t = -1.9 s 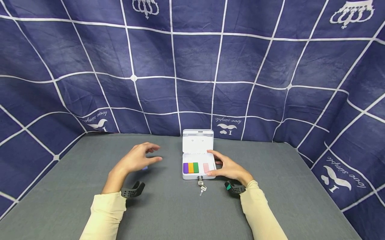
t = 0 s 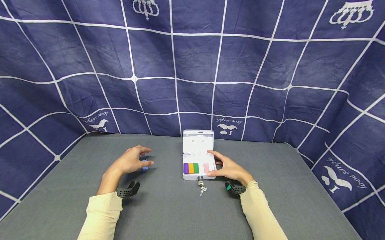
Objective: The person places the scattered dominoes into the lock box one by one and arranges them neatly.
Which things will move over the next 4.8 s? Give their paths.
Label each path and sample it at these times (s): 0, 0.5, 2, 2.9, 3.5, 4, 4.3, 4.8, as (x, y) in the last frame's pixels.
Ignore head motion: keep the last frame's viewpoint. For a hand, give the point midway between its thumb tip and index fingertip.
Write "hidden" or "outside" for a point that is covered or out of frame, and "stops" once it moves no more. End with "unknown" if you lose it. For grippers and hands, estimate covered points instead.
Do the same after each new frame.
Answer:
light blue domino: (145, 165) (145, 165) (145, 164) (145, 164) (147, 162) (149, 160) (152, 160) (156, 157)
left hand: (148, 158) (147, 159) (142, 167) (143, 167) (144, 165) (147, 161) (150, 161) (154, 158)

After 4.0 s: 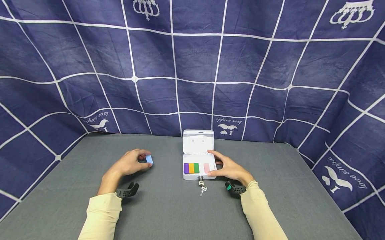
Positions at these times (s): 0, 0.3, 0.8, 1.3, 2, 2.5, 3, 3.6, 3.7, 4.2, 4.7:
light blue domino: (150, 160) (153, 160) (157, 157) (161, 155) (169, 153) (176, 154) (185, 158) (193, 162) (195, 163) (199, 164) (202, 166)
left hand: (147, 161) (150, 161) (154, 158) (159, 156) (167, 155) (175, 156) (183, 161) (192, 164) (193, 165) (197, 167) (201, 169)

